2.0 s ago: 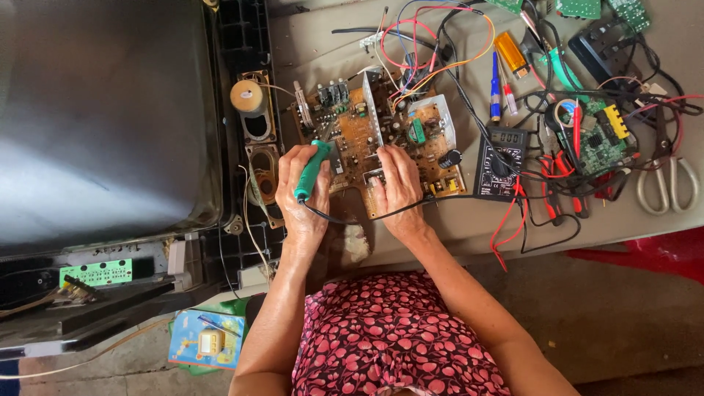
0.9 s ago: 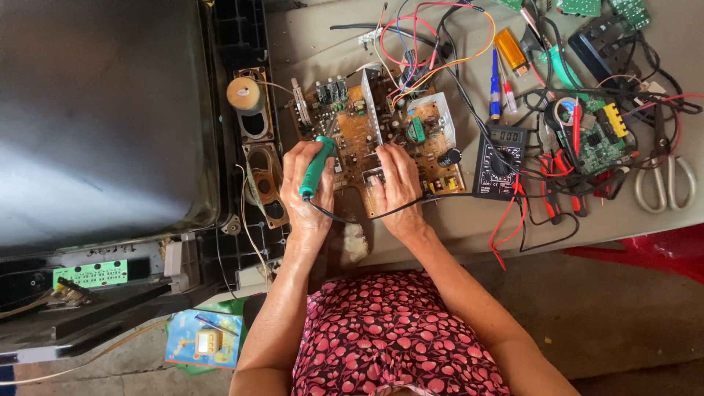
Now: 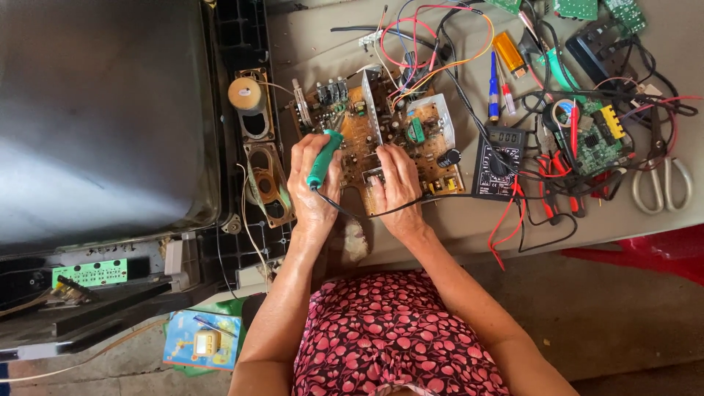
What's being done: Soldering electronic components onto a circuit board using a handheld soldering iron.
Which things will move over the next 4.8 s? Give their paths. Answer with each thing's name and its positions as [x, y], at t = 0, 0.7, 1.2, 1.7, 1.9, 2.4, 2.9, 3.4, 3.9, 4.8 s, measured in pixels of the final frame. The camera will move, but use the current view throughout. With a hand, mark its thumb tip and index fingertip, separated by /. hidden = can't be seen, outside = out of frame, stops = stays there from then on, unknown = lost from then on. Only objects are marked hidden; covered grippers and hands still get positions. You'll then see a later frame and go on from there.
green-handled soldering iron: [326, 155] [327, 161] [334, 155] [336, 153] [336, 153] [338, 158] [331, 157] [323, 156] [327, 174] [390, 198]
left hand: [339, 150]/[331, 138] [342, 159]/[334, 146] [347, 154]/[340, 140] [351, 150]/[343, 138] [350, 150]/[343, 139] [352, 155]/[344, 144] [345, 155]/[337, 144] [338, 152]/[331, 141] [339, 172]/[334, 160] [358, 226]/[346, 201]
right hand: [375, 175]/[379, 147] [375, 175]/[378, 148] [376, 175]/[378, 148] [376, 174]/[379, 147] [376, 175]/[378, 148] [375, 175]/[378, 147] [374, 174]/[379, 147] [374, 175]/[377, 148] [375, 175]/[376, 147] [379, 192]/[378, 173]

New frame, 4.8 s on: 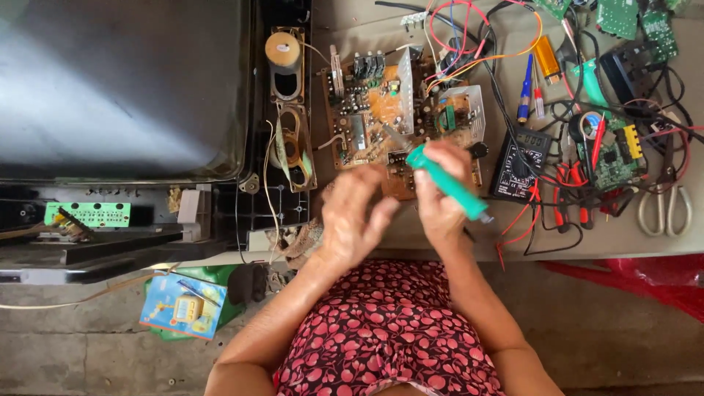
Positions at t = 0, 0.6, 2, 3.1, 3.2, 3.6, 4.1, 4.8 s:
green-handled soldering iron: [437, 175] [432, 154] [436, 157] [422, 138] [419, 136] [417, 133] [415, 131] [420, 92]
left hand: [394, 201]/[384, 174] [350, 180]/[332, 148] stops
right hand: [426, 167]/[428, 148] [425, 152]/[424, 140] [427, 156]/[428, 145] [411, 138]/[414, 124] [408, 134]/[410, 124] [407, 129]/[409, 119] [405, 128]/[406, 119] [408, 92]/[409, 85]

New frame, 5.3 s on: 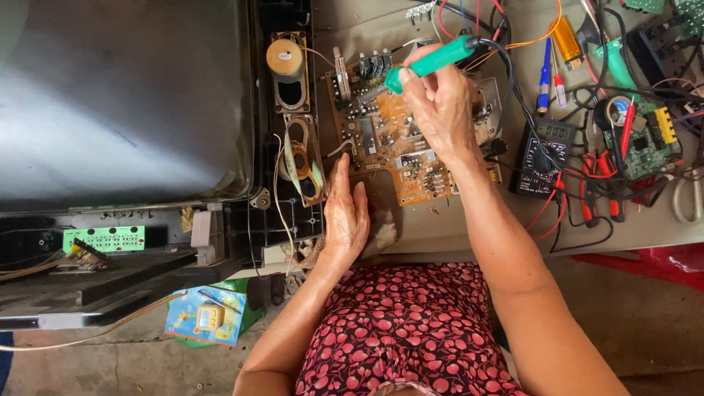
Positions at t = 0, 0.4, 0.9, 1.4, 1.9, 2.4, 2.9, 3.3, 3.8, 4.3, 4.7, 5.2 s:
green-handled soldering iron: [419, 68] [412, 72] [409, 69] [417, 69] [415, 72] [439, 75] [430, 77] [430, 77] [432, 75] [453, 112] [431, 141] [422, 143]
right hand: [407, 72]/[407, 67] [398, 76]/[401, 72] [394, 74]/[396, 69] [404, 71]/[404, 68] [402, 76]/[402, 72] [426, 78]/[427, 73] [418, 79]/[418, 75] [417, 79]/[417, 75] [419, 82]/[417, 76] [440, 109]/[438, 105] [418, 138]/[419, 125] [410, 143]/[412, 127]

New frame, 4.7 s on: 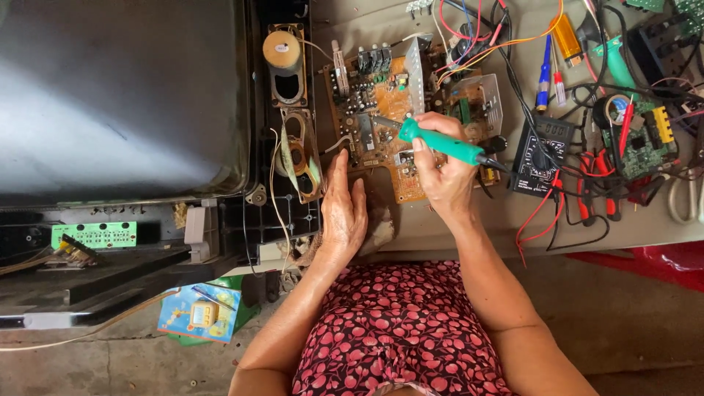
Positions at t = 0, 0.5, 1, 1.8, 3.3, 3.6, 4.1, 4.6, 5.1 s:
green-handled soldering iron: [431, 139] [422, 141] [422, 141] [427, 138] [436, 134] [437, 130] [438, 126] [432, 132] [431, 133]
right hand: [418, 135]/[420, 122] [410, 139]/[413, 123] [410, 139]/[412, 126] [418, 137]/[420, 121] [426, 130]/[427, 117] [427, 127]/[428, 114] [427, 122]/[428, 112] [419, 127]/[420, 114] [419, 132]/[421, 118]

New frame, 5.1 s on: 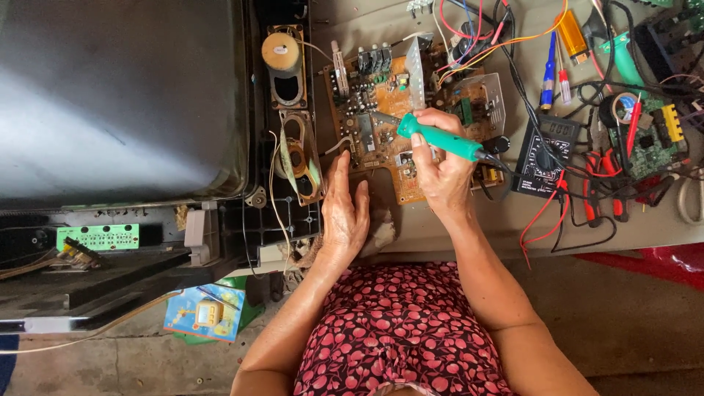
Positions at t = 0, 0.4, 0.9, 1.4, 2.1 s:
green-handled soldering iron: [429, 134] [428, 134] [415, 139] [412, 140] [406, 141]
right hand: [418, 133]/[419, 120] [417, 133]/[416, 119] [404, 138]/[405, 124] [402, 137]/[403, 124] [396, 140]/[398, 124]

